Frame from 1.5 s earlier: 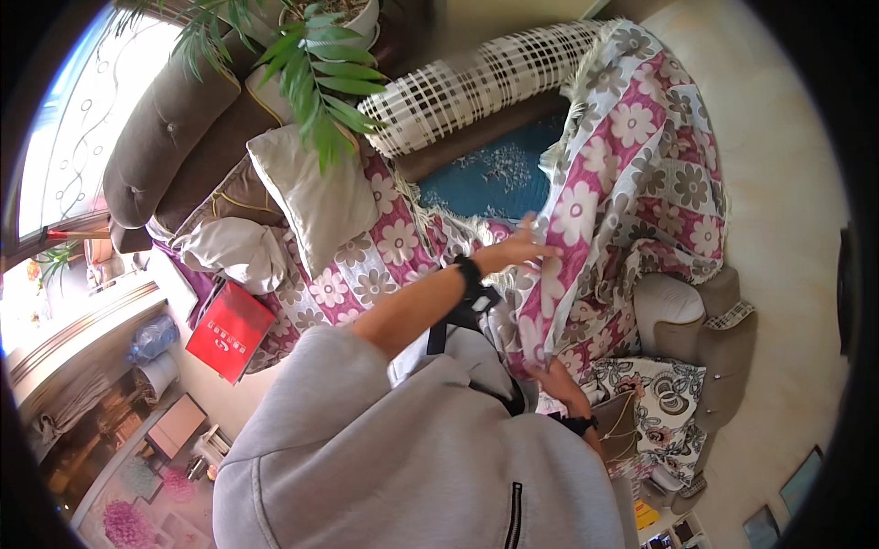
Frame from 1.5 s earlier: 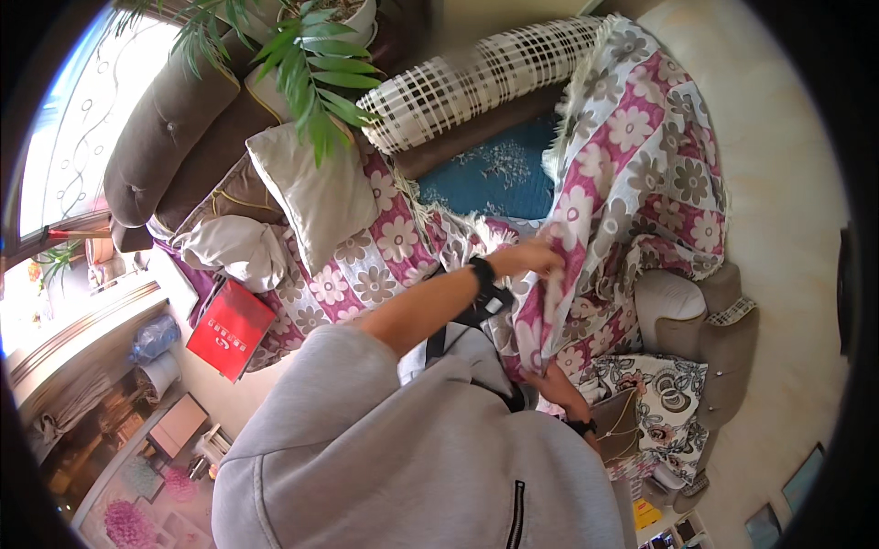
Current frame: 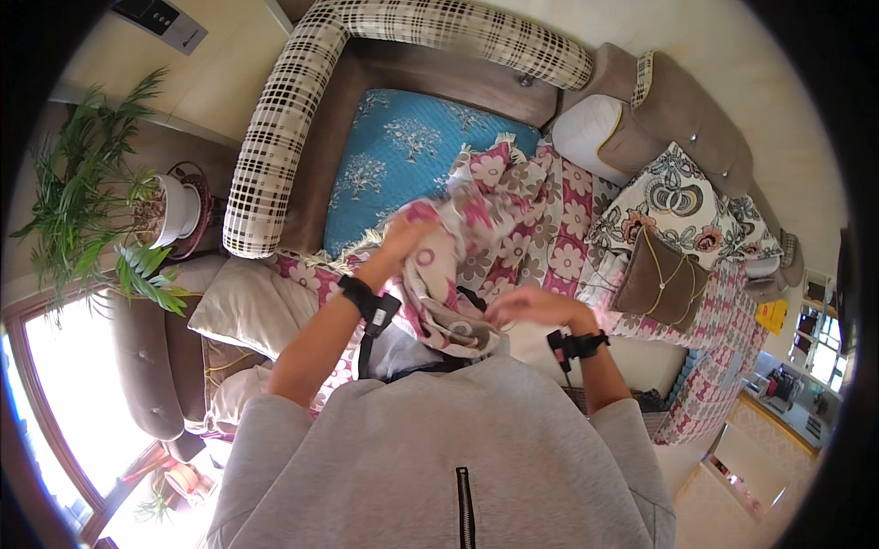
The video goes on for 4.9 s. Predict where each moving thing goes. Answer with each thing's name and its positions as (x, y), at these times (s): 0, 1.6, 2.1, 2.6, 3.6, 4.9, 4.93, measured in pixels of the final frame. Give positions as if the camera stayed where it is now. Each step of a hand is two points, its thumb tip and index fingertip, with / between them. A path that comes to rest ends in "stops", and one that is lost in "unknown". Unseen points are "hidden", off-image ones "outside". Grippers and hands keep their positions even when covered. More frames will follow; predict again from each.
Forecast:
pink and grey floral sofa cover: (488, 226) (468, 216) (407, 234) (400, 258) (463, 183) (489, 190) (491, 188)
left hand: (443, 222)/(442, 225) (67, 216)/(58, 221) unknown
right hand: (503, 314)/(494, 314) (474, 259)/(475, 244) (406, 202)/(418, 201) (439, 284)/(427, 273) (486, 201)/(483, 195) (466, 206)/(475, 234) (468, 209)/(477, 238)

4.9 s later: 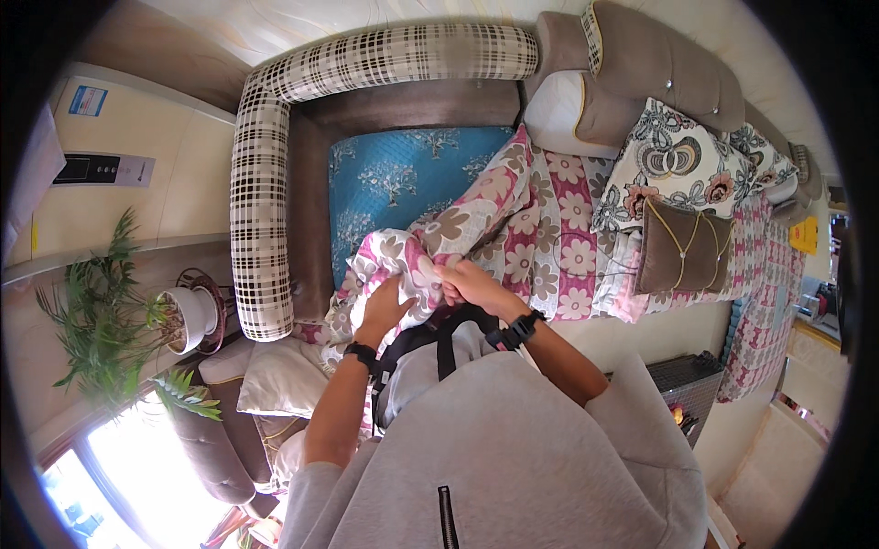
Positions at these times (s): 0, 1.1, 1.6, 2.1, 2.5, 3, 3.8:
pink and grey floral sofa cover: (460, 226) (438, 242) (452, 243) (465, 243) (459, 224) (415, 199) (424, 192)
left hand: (411, 299)/(398, 278) (361, 360)/(351, 348) (371, 390)/(367, 373) (416, 409)/(414, 398) (350, 334)/(353, 326) (253, 203)/(249, 196) (334, 212)/(327, 192)
right hand: (435, 265)/(453, 290) (418, 265)/(429, 310) (436, 281)/(426, 294) (491, 228)/(492, 234) (515, 221)/(507, 222) (365, 141)/(368, 148) (396, 151)/(392, 163)

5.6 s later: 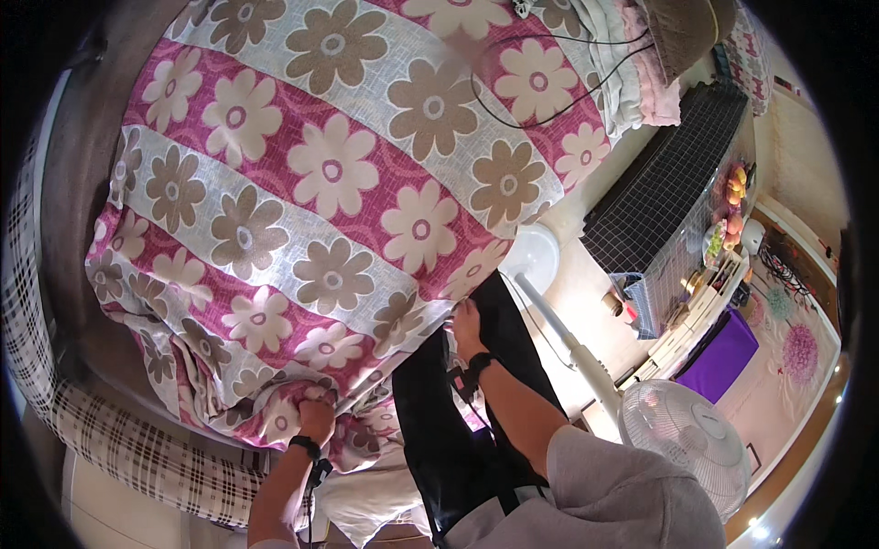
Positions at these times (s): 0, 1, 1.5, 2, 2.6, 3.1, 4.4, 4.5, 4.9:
pink and grey floral sofa cover: (323, 220) (265, 203) (205, 277) (168, 345) (195, 334) (256, 385) (246, 346) (247, 349) (244, 332)
left hand: (328, 411)/(327, 410) (211, 368)/(187, 362) (170, 399)/(159, 396) (170, 471)/(160, 463) (262, 408)/(243, 428) (306, 424)/(284, 440) (404, 400)/(392, 388) (377, 402)/(367, 400) (334, 365)/(336, 363)
right hand: (464, 301)/(461, 299) (257, 188)/(243, 149) (213, 216)/(206, 191) (115, 240)/(116, 226) (211, 373)/(207, 345) (218, 352)/(214, 321) (290, 361)/(271, 293) (324, 357)/(290, 300) (277, 315)/(295, 311)

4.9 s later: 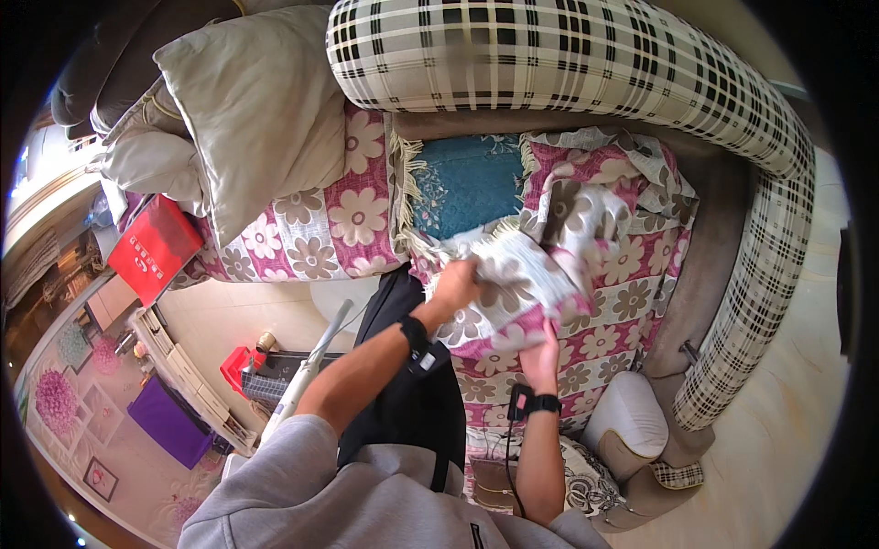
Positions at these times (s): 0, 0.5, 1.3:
pink and grey floral sofa cover: (563, 268) (575, 302) (564, 353)
left hand: (489, 294)/(478, 273) (532, 469)/(553, 457) (486, 463)/(502, 444)
right hand: (549, 319)/(535, 310) (576, 426)/(577, 412) (663, 443)/(667, 432)

